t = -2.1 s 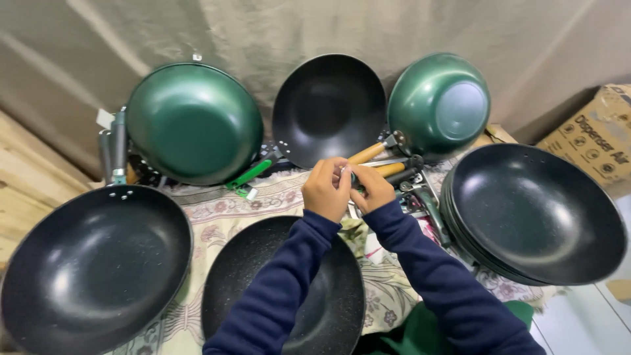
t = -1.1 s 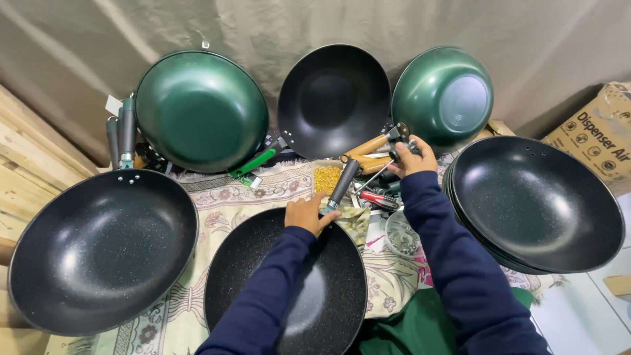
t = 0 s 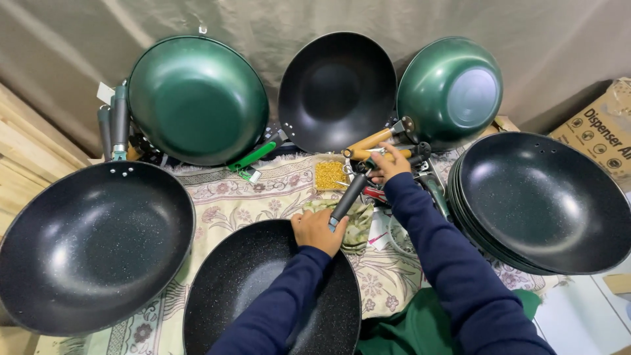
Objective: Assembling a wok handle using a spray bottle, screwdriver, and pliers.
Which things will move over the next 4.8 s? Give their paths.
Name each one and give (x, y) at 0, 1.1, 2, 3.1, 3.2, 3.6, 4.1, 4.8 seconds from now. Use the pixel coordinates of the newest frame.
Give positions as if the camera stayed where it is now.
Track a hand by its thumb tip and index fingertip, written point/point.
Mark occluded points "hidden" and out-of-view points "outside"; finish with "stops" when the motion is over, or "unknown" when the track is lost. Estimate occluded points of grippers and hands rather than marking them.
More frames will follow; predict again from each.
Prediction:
right hand: (371, 152)/(382, 142) (376, 155)/(373, 150) (368, 154)/(370, 149) (377, 152)/(371, 151) (374, 155)/(370, 150) (366, 155)/(367, 153) (372, 156)/(369, 153) (367, 155)/(369, 159)

